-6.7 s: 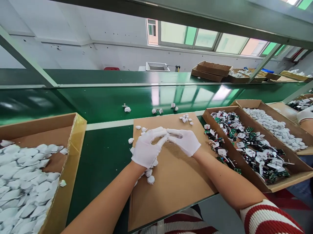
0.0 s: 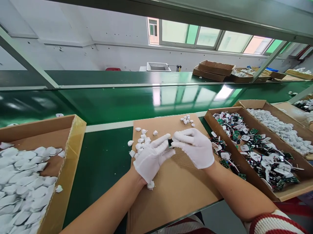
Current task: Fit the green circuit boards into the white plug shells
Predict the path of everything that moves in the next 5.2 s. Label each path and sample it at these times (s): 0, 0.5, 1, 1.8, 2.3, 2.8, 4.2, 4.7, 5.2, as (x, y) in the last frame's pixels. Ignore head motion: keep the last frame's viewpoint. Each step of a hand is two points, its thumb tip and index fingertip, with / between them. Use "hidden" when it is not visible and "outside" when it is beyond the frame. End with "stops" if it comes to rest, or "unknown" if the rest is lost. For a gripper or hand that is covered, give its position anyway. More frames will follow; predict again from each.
green circuit board: (170, 142) (168, 141) (163, 141) (169, 143) (167, 144) (166, 144) hidden hidden hidden
left hand: (169, 140)/(173, 137) (168, 139)/(172, 135) (165, 138)/(169, 135) (175, 146)/(170, 147) (170, 140)/(172, 138) (167, 138)/(173, 138) (173, 147)/(181, 144) (172, 144)/(175, 153) (167, 139)/(171, 136)
right hand: (172, 141)/(173, 146) (173, 144)/(167, 144) (170, 145)/(161, 141) (173, 146)/(166, 145) (172, 147)/(167, 133) (169, 146)/(165, 134) unknown

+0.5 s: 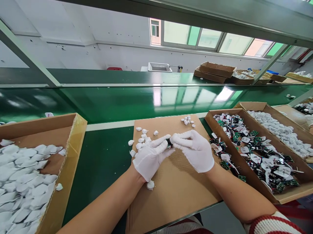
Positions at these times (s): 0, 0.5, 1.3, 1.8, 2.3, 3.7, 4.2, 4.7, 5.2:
left hand: (170, 139)/(173, 135) (166, 138)/(170, 135) (176, 147)/(171, 147) (171, 140)/(173, 139) (168, 139)/(174, 139) (174, 148)/(182, 144) (173, 144)/(176, 153) (168, 139)/(172, 136) (168, 139)/(173, 142)
right hand: (174, 144)/(167, 144) (170, 146)/(162, 141) (174, 146)/(167, 146) (173, 148)/(168, 133) (169, 147)/(166, 134) unknown

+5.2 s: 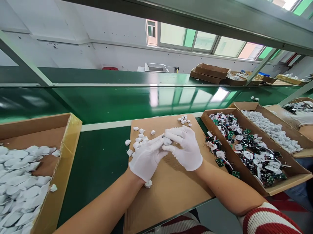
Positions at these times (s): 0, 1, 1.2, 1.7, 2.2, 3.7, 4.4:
left hand: (165, 138)/(170, 140) (169, 138)/(173, 145) (173, 140)/(172, 144) (165, 136)/(168, 139) (168, 138)/(169, 144) (167, 138)/(168, 145) (166, 136)/(167, 135)
right hand: (161, 146)/(162, 138) (163, 148)/(164, 138) (162, 151)/(164, 139) (167, 149)/(165, 135) (163, 147)/(162, 137) unknown

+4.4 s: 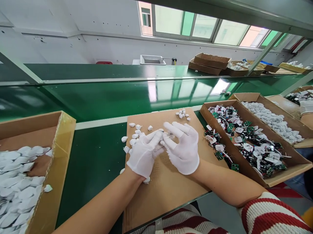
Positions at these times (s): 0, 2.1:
left hand: (162, 131)/(164, 130) (168, 142)/(163, 152)
right hand: (163, 139)/(159, 138) (163, 148)/(157, 140)

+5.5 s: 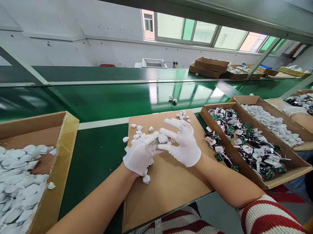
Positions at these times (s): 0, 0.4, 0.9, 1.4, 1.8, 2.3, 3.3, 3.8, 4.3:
green circuit board: hidden hidden hidden (155, 105) (141, 113) stops
white plug shell: (163, 138) (164, 140) (158, 114) (156, 103) (141, 111) stops
small white plug shell: hidden hidden (177, 134) (177, 134) (177, 134) (174, 132) (170, 137) (167, 140) hidden
left hand: (162, 130)/(162, 141) (167, 134)/(172, 137) (149, 136)/(148, 130) (159, 141)/(155, 138) (158, 141)/(155, 134) (154, 133)/(158, 132) (163, 138)/(167, 132) (163, 134)/(164, 126) unknown
right hand: (157, 144)/(158, 131) (159, 142)/(158, 140) (169, 118)/(173, 123) (162, 103)/(165, 101) (170, 119)/(170, 114) (172, 127)/(171, 131) (166, 134)/(163, 136) (169, 131)/(165, 137) (160, 136)/(162, 120)

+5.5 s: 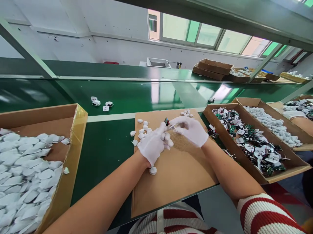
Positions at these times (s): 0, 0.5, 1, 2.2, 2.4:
small white plug shell: (168, 138) (173, 134) (178, 131) (177, 123) (178, 122)
green circuit board with wires: (167, 122) (164, 123) (161, 123) (164, 128) (162, 127)
right hand: (172, 128)/(170, 124) (176, 126)/(171, 123) (177, 120)/(173, 118) (179, 119)/(177, 117) (179, 117)/(177, 118)

